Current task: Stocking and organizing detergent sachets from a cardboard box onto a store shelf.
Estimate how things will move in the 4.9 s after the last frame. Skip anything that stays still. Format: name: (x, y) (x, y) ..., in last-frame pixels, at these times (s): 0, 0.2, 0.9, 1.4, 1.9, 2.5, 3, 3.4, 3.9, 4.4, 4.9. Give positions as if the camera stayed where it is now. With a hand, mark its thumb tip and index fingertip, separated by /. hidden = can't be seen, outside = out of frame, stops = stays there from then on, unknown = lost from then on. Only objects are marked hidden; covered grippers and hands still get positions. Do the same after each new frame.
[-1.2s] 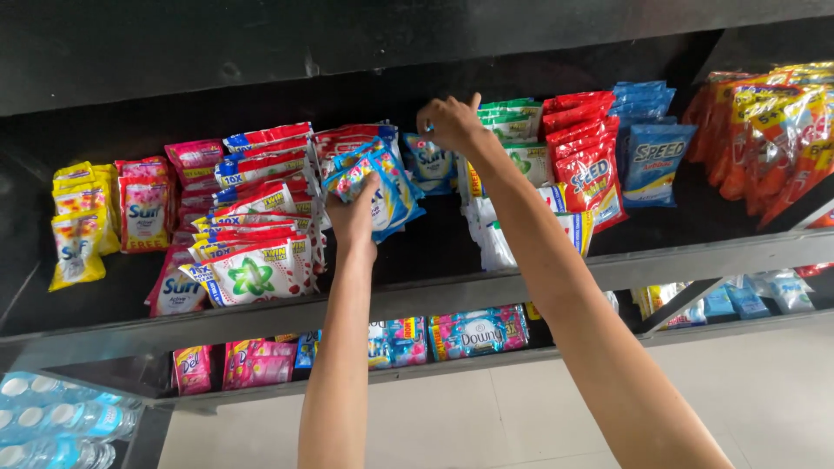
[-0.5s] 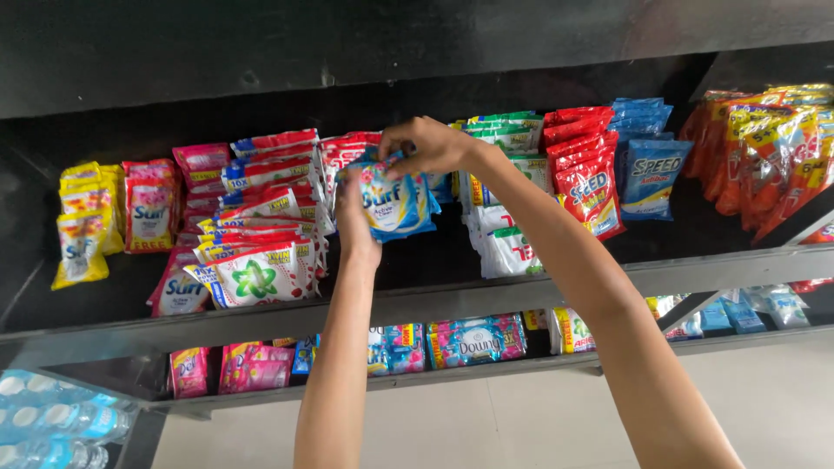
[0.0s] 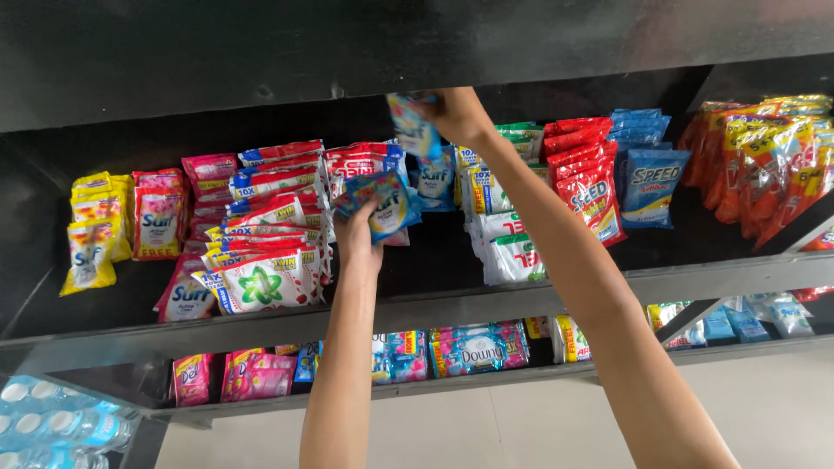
bunch of blue Surf sachets: (380, 203) (370, 193) (358, 189) (353, 186) (362, 183) (349, 181) (353, 176) (349, 170) (350, 173) hidden hidden
blue Surf sachet: (414, 126) (429, 155) (427, 192) (427, 192) hidden hidden hidden hidden hidden hidden hidden
blue Surf sachet: hidden hidden (377, 190) (415, 144) (428, 176) (430, 184) hidden hidden hidden hidden hidden
blue Surf sachet: hidden hidden hidden hidden hidden (388, 185) (413, 167) (404, 208) stops
blue Surf sachet: hidden hidden hidden hidden hidden hidden hidden (383, 172) (408, 138) (418, 171) (419, 180)
left hand: (375, 197)/(349, 190) (363, 191)/(329, 190) (371, 184)/(338, 176) (355, 187)/(316, 185) (360, 184)/(321, 181) (365, 180)/(347, 173) (352, 175)/(330, 169) (360, 166)/(348, 160) (352, 171)/(339, 163) (356, 159)/(357, 156) (369, 166)/(369, 157)
right hand: (418, 105)/(411, 88) (436, 124)/(423, 111) (378, 182)/(368, 148) (421, 125)/(421, 118) (439, 153)/(428, 142) (400, 150)/(400, 138) (411, 155)/(415, 139) (411, 144)/(404, 137) (403, 129)/(407, 118) (403, 157)/(398, 141) (385, 137)/(379, 123)

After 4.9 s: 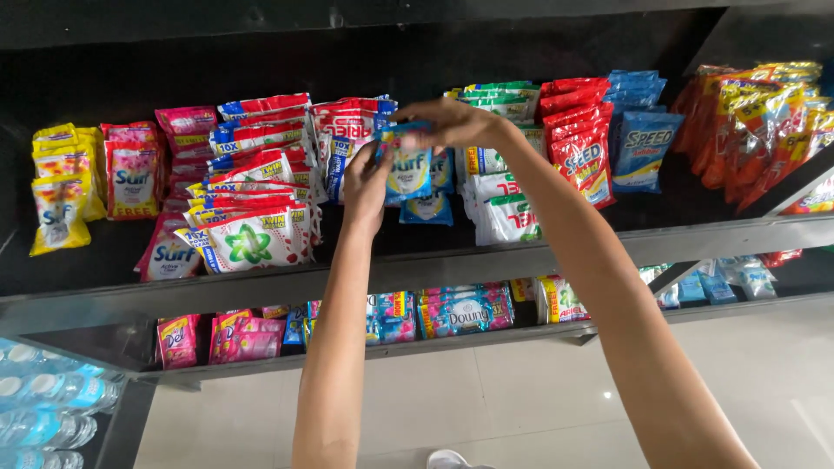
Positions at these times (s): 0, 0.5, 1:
left hand: (389, 153)/(390, 144) (419, 207)/(394, 162) (417, 207)/(386, 173)
right hand: (408, 124)/(402, 108) (415, 161)/(396, 118) (412, 157)/(403, 113)

